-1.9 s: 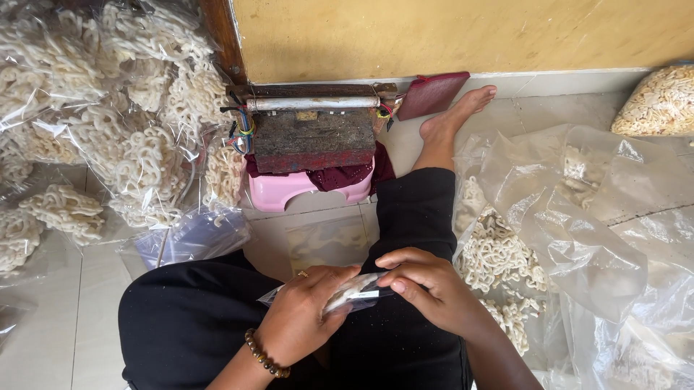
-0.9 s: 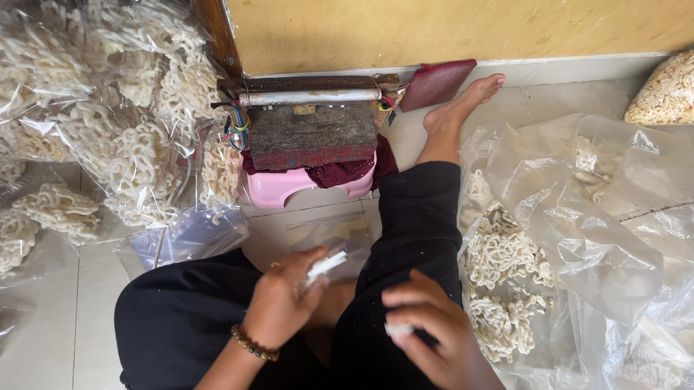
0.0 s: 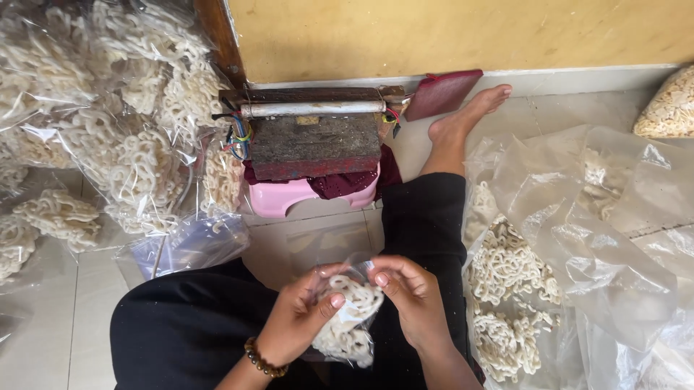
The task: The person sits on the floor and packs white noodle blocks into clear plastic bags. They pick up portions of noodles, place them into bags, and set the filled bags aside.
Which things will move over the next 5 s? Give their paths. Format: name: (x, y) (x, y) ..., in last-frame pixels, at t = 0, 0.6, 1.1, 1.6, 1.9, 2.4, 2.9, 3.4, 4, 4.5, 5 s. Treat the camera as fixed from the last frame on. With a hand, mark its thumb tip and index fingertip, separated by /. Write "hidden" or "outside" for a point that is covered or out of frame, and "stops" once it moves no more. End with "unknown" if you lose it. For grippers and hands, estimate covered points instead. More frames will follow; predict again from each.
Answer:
clear plastic bag of white noodles: (349, 312) (346, 282) (339, 268) (333, 178) (332, 172) (330, 170) (319, 236) (302, 286) (296, 337) hidden hidden
left hand: (341, 297)/(350, 267) (312, 270)/(305, 283) (306, 255)/(312, 241) (293, 136)/(296, 139) (290, 126)/(292, 127) (289, 124)/(289, 124) (311, 203)/(314, 200) (245, 256)/(250, 253) (132, 323)/(154, 295) (297, 268)/(298, 253) (310, 268)/(297, 236)
right hand: (381, 276)/(378, 262) (399, 270)/(400, 280) (384, 267)/(381, 262) (366, 130)/(365, 131) (361, 121)/(361, 123) (359, 119)/(360, 122) (325, 192)/(320, 182) (357, 289)/(352, 262) (321, 329)/(298, 317) (409, 274)/(403, 255) (483, 334)/(513, 309)

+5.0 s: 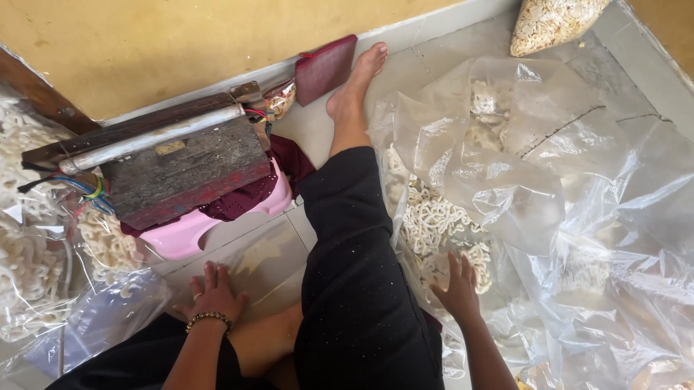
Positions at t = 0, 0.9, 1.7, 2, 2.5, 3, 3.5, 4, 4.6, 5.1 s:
small clear plastic bag: (258, 265) (227, 321) (269, 328) (261, 312) (277, 326) (274, 350) (277, 367) (263, 388) outside (318, 322)
white noodle block: (450, 273) (434, 247) (311, 311) (296, 313) (279, 300) (277, 322) (279, 323) (269, 342) outside (319, 333)
left hand: (246, 293)/(222, 266) (208, 290)/(212, 285) (229, 322)/(231, 298) (228, 338)/(230, 311) (257, 333)/(250, 304) (253, 344)/(252, 315) (284, 358)/(269, 293) (275, 344)/(277, 296) (298, 371)/(302, 295) (309, 345)/(306, 294)
right hand: (431, 287)/(450, 254) (445, 252)/(441, 237) (342, 289)/(330, 252) (336, 297)/(330, 255) (314, 315)/(327, 287) (314, 326)/(313, 295) (319, 294)/(306, 284) (310, 356)/(306, 332) (309, 354)/(310, 357) (352, 278)/(355, 280)

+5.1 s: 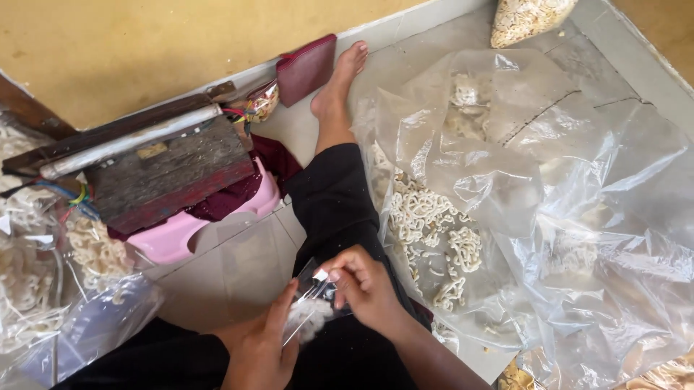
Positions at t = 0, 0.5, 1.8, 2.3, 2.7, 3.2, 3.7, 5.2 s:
small clear plastic bag: (307, 312) (333, 328) (290, 314) (289, 308) (290, 304) (292, 309) (331, 319) (321, 329)
white noodle block: (306, 320) (329, 344) (293, 325) (291, 319) (293, 314) (293, 315) (323, 328) (313, 347)
small white noodle piece: hidden hidden hidden hidden hidden (445, 221) (393, 242) hidden
left hand: (298, 334)/(293, 284) (322, 361)/(311, 310) (273, 335)/(265, 297) (273, 332)/(265, 295) (273, 322)/(266, 288) (276, 321)/(269, 282) (320, 350)/(307, 293) (306, 332)/(314, 319)
right hand: (337, 265)/(339, 267) (390, 202)/(393, 184) (467, 260)/(476, 243) (369, 38)/(372, 50) (371, 38)/(372, 52) (365, 39)/(369, 52) (338, 161)/(334, 146) (444, 225)/(441, 209)

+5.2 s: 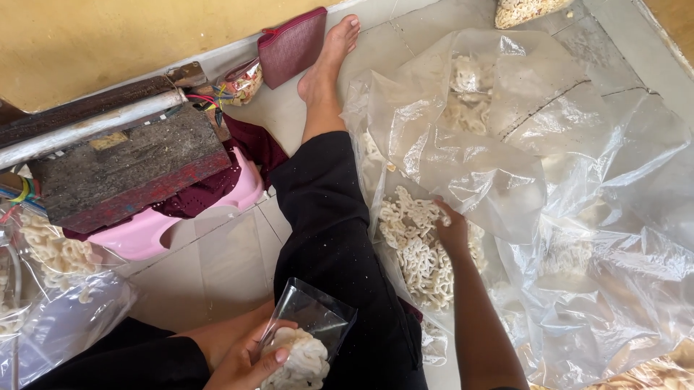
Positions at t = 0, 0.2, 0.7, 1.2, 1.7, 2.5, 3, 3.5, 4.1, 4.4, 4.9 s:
small clear plastic bag: (304, 341) (283, 331) (288, 328) (296, 359) (299, 382) (260, 361) (259, 380) (246, 388) (231, 363) (230, 347) (187, 321)
white noodle block: (295, 361) (281, 350) (284, 348) (292, 372) (298, 388) (258, 378) outside outside (231, 369) (232, 354) (188, 324)
left hand: (287, 346)/(298, 329) (268, 322)/(275, 308) (282, 330)/(282, 296) (306, 354)/(295, 318) (314, 360)/(311, 346) (251, 338)/(250, 293) (265, 337)/(267, 302) (253, 355)/(260, 315) (175, 368)/(190, 350) (184, 351)/(173, 375) (134, 330)/(135, 322)
right hand: (438, 223)/(436, 206) (475, 241)/(477, 223) (425, 221)/(425, 212) (310, 320)/(302, 324) (293, 359)/(289, 359) (399, 214)/(400, 204) (277, 349)/(248, 337) (265, 349)/(252, 357) (301, 299)/(295, 298) (287, 304)/(291, 311) (245, 293)/(233, 293)

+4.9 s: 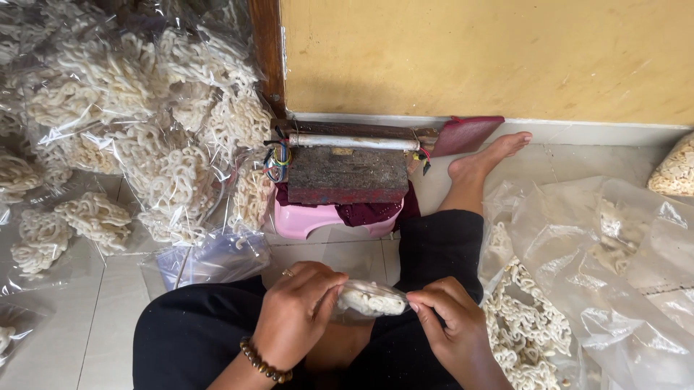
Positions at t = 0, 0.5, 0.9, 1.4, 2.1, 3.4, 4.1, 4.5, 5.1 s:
small clear plastic bag: (371, 300) (357, 207) (355, 201) (354, 201) (353, 283) (307, 384) hidden hidden hidden
white noodle block: (371, 302) (356, 214) (355, 207) (354, 206) (353, 288) (309, 389) hidden hidden hidden
small clear plastic bag: (352, 257) (352, 257) (352, 257) (352, 257) (352, 257) (352, 257) (352, 257) (357, 283) (351, 340)
left hand: (338, 285)/(344, 280) (334, 173)/(335, 177) (325, 158)/(327, 158) (326, 156)/(328, 155) (333, 251)/(339, 251) (187, 358)/(191, 323) (349, 321)/(349, 302) (355, 309)/(345, 279) (314, 337)/(325, 314)
right hand: (415, 303)/(407, 298) (396, 168)/(394, 168) (387, 157)/(388, 161) (388, 157)/(389, 159) (398, 254)/(387, 253) outside/(319, 373) (507, 325)/(509, 315) (518, 375)/(537, 368) (505, 389)/(541, 371)

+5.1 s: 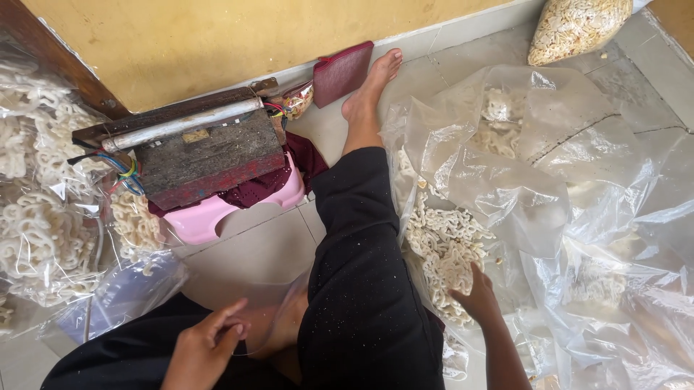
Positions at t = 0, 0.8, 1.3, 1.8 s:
small clear plastic bag: (266, 316) (376, 336) (383, 339) (378, 336)
left hand: (240, 328)/(247, 302) (330, 346)/(330, 316) (315, 340)/(318, 317) (339, 340)/(333, 324)
right hand: (447, 291)/(472, 263) (460, 255)/(464, 248) (476, 269)/(475, 261) (448, 274)/(455, 262)

